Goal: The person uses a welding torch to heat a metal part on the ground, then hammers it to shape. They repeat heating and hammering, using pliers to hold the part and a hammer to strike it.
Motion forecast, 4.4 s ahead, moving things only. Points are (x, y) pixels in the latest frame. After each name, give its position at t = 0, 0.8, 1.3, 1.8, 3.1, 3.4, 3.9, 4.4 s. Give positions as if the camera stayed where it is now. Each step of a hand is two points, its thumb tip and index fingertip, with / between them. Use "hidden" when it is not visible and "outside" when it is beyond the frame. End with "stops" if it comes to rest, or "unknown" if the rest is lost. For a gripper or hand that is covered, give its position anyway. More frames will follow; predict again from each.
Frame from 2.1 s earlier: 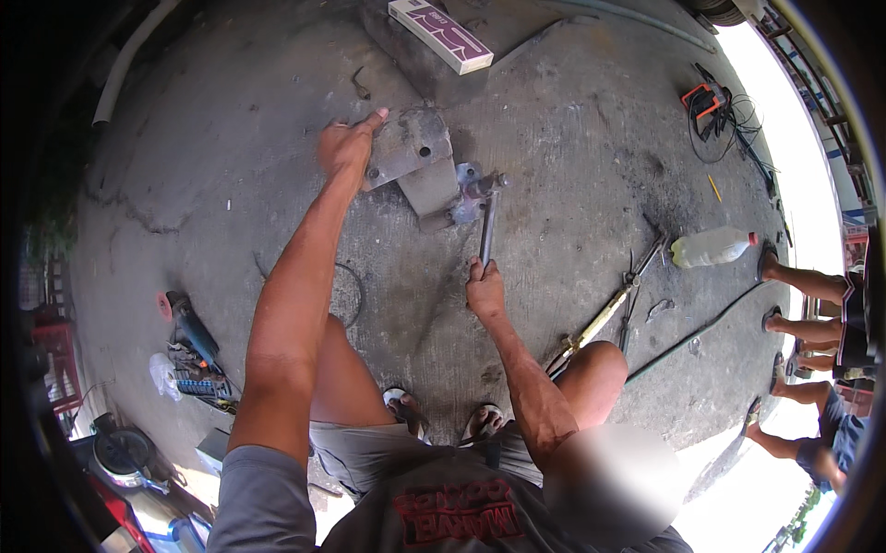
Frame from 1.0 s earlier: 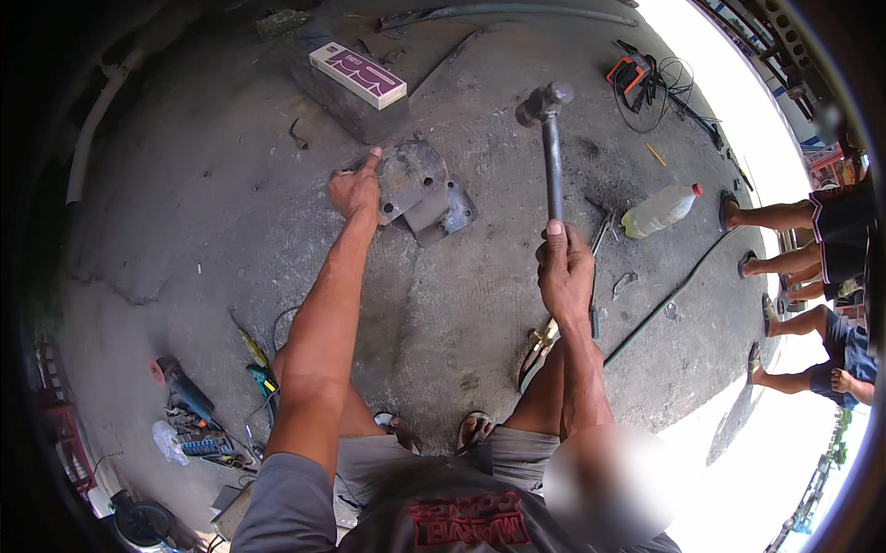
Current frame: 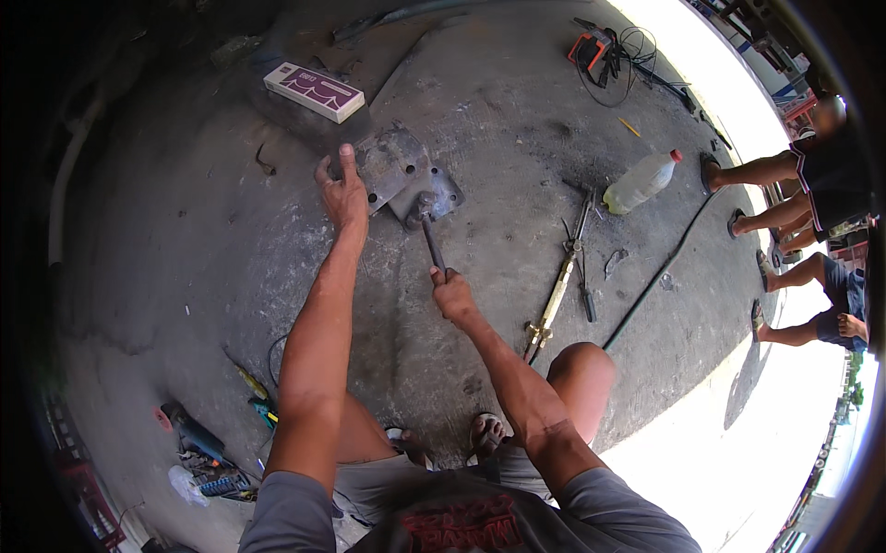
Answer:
ball-peen hammer: (432, 238) (552, 203) (606, 145) (504, 231) (478, 221) (766, 137) (463, 257) (828, 122)
steel bracket with end plates: (408, 177) (390, 182) (397, 190) (413, 194) (396, 204) (399, 210) (375, 217) (386, 219)
left hand: (348, 146)/(328, 165) (335, 162)/(333, 176) (342, 187)/(340, 199) (358, 187)/(358, 201) (341, 179)/(340, 197) (345, 191)/(340, 213) (329, 204)/(318, 217) (350, 201)/(342, 221)
right hand: (434, 268)/(439, 287) (472, 241)/(482, 228) (596, 214)/(574, 234) (472, 268)/(494, 257) (481, 258)/(487, 277) (698, 174)/(673, 168) (459, 288)/(466, 297) (849, 161)/(786, 112)

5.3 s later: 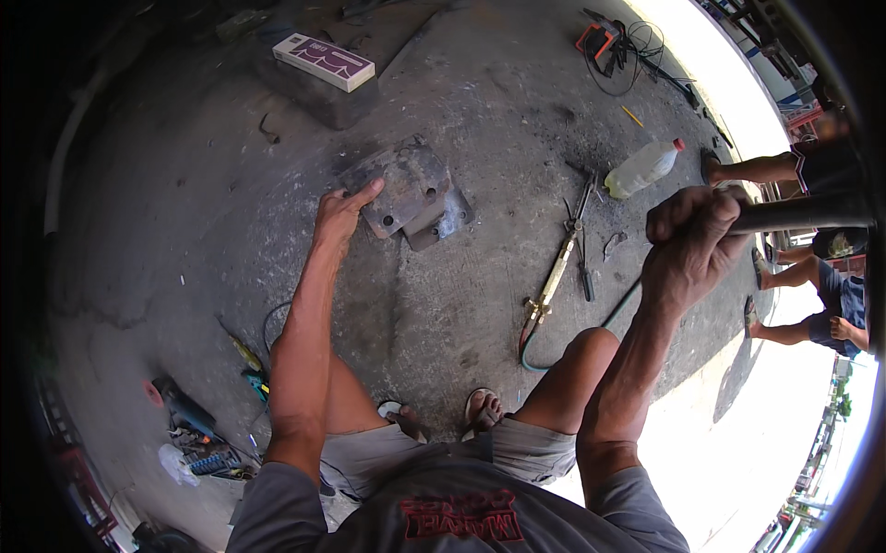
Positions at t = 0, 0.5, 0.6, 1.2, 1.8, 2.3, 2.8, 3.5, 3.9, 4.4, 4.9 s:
ball-peen hammer: (803, 213) (485, 249) (536, 220) (498, 253) (837, 256) (469, 271) (488, 279) (831, 162) (493, 201) (514, 243) (525, 261)
steel bracket with end plates: (413, 194) (419, 191) (419, 194) (418, 200) (419, 198) (426, 214) (417, 183) (422, 174) (441, 165) (434, 157) (417, 168)
left hand: (382, 184)/(340, 193) (393, 176)/(360, 188) (385, 180)/(356, 192) (389, 199)/(369, 208) (376, 191)/(380, 207) (389, 179)/(381, 192) (374, 130)/(356, 155) (373, 115)/(353, 155) (397, 104)/(377, 144) (380, 112)/(369, 151) (384, 108)/(371, 133)
right hand: (734, 205)/(718, 197) (474, 287)/(486, 294) (524, 270)/(526, 283) (499, 260)/(504, 258) (820, 237)/(791, 220) (468, 304)/(476, 313) (476, 310)/(480, 322) (823, 176)/(785, 127) (502, 235)/(513, 235) (520, 274)/(523, 292) (528, 287)/(522, 307)

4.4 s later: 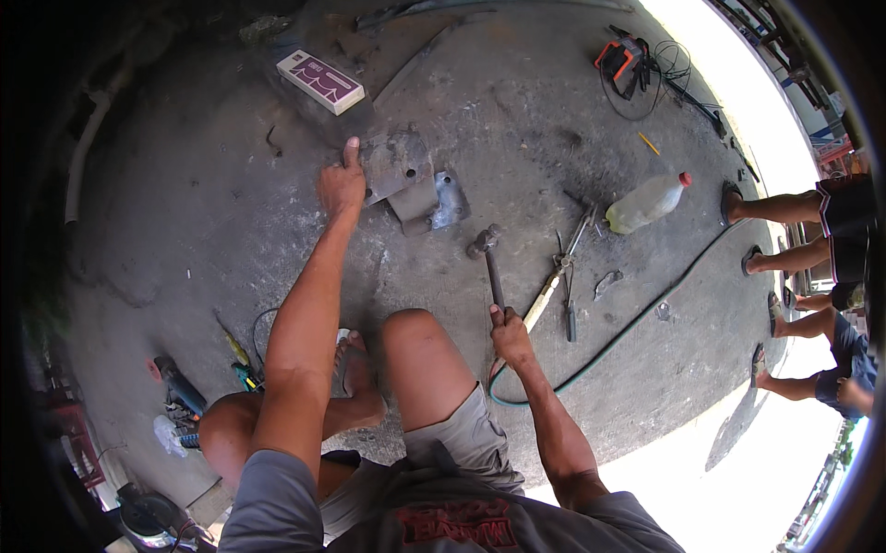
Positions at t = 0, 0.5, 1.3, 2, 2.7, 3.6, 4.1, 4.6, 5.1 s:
ball-peen hammer: (494, 274) (504, 293) (814, 126) (579, 164) (513, 220) (487, 203) (800, 136) (475, 158) (688, 55)
steel bracket with end plates: (411, 184) (394, 195) (393, 189) (405, 176) (418, 160) (402, 163) (378, 177) stops
left hand: (356, 140)/(350, 176) (361, 135)/(353, 158) (347, 117)/(343, 149) (365, 106)/(353, 144) (394, 108)/(380, 133) (360, 127)/(361, 148) (329, 144)/(330, 165) stops
right hand: (495, 307)/(500, 324) (502, 321)/(497, 339) (844, 157)/(763, 89) (569, 238)/(551, 258) (512, 261)/(510, 284) (487, 235)/(494, 250) (751, 110)/(699, 93) (473, 205)/(481, 223) (548, 75)/(556, 83)

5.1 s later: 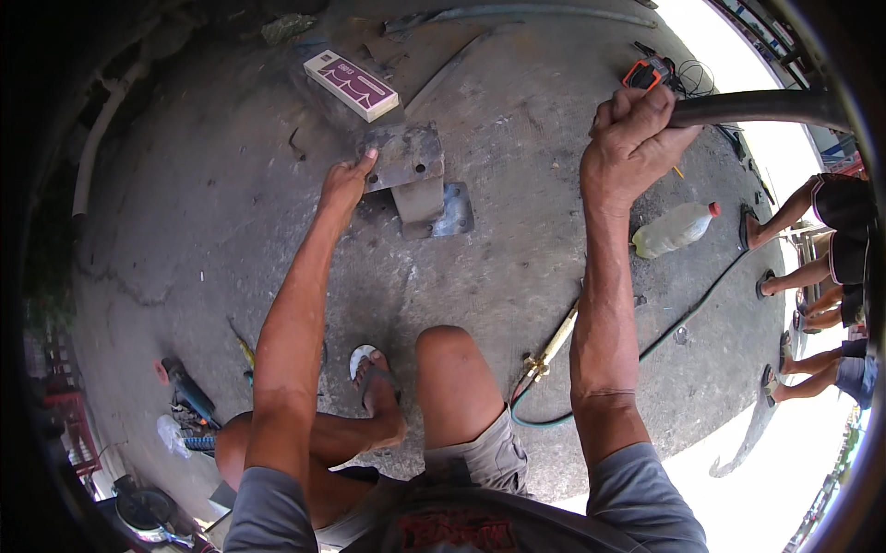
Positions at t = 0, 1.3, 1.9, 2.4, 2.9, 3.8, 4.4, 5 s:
ball-peen hammer: (755, 108) (552, 295) (527, 286) (526, 298) (520, 306) (520, 314) stops
steel bracket with end plates: (417, 182) (429, 147) (427, 150) (420, 174) (424, 168) (405, 175) (416, 175) (449, 183)
left hand: (373, 150)/(367, 170) (371, 104)/(358, 97) (374, 114)/(375, 103) (360, 181)/(343, 150) (387, 135)/(371, 152) (387, 106)/(355, 120) (426, 135)/(374, 123) (444, 161)/(433, 105)
right hand: (622, 109)/(624, 116) (566, 325)/(574, 319) (538, 318)/(544, 319) (537, 328)/(540, 321) (528, 337)/(534, 328) (526, 352)/(532, 329) (524, 355)/(531, 331) (521, 365)/(527, 338)

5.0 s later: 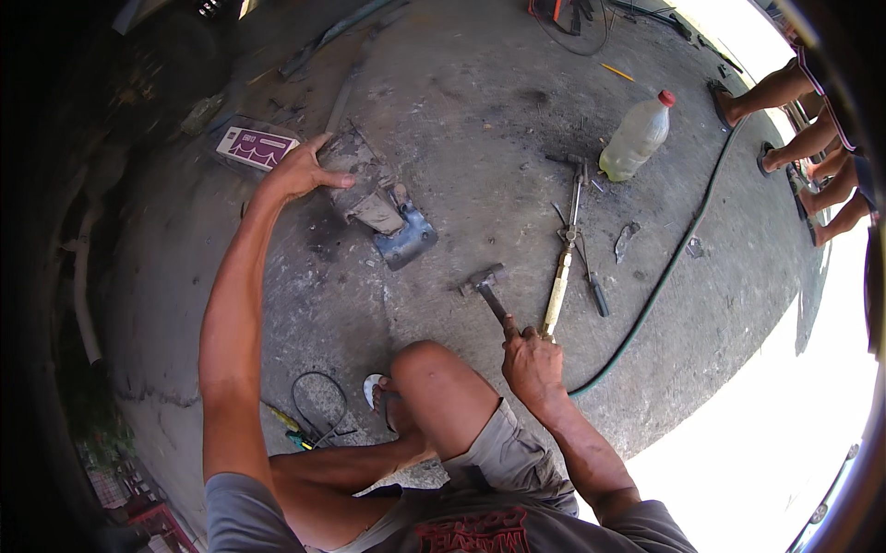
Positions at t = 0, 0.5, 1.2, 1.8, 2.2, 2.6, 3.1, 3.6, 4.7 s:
ball-peen hammer: (494, 303) (497, 304) (496, 303) (499, 280) (495, 261) (491, 263) (516, 269) (512, 270) (506, 285)
left hand: (351, 187)/(326, 136) (338, 93)/(330, 104) (180, 391)/(198, 403) (383, 386)/(387, 397) (426, 389)/(428, 398) (435, 461)/(436, 467) (363, 468)/(367, 472) (266, 500)/(268, 503) (255, 490)/(249, 485)
right hand: (515, 348)/(513, 318) (511, 348)/(515, 324) (511, 336)/(519, 315) (521, 292)/(526, 276) (510, 260)/(513, 242) (505, 253)/(505, 238) (537, 289)/(544, 276) (526, 298)/(529, 286) (514, 319)/(525, 310)

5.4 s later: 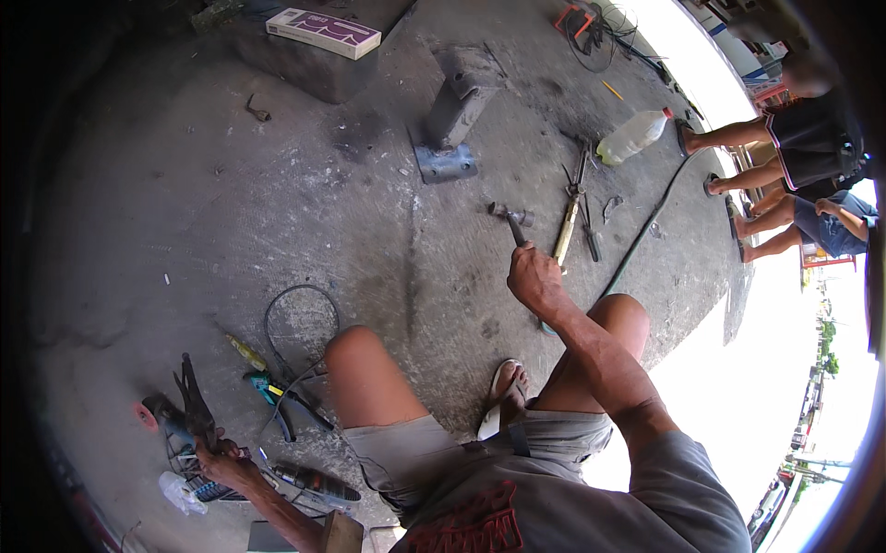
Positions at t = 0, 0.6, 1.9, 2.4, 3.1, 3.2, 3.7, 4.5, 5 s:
locking pliers: (195, 405) (350, 319) (448, 191) (467, 176) (466, 151) (463, 149) (458, 134) (477, 150) (445, 153)
left hand: (200, 438)/(208, 430) (336, 355)/(350, 373) (450, 222)/(454, 240) (483, 188)/(476, 196) (464, 126)/(454, 151) (461, 122)/(451, 147) (450, 111)/(445, 134) (480, 136)/(472, 162) (449, 135)/(441, 157)
right hand: (521, 264)/(526, 251) (491, 284)/(509, 256) (449, 206)/(433, 234) (475, 168)/(446, 195) (475, 169)/(454, 172) (470, 165)/(451, 170) (460, 153)/(440, 157) (481, 174)/(464, 180) (441, 175)/(421, 181)

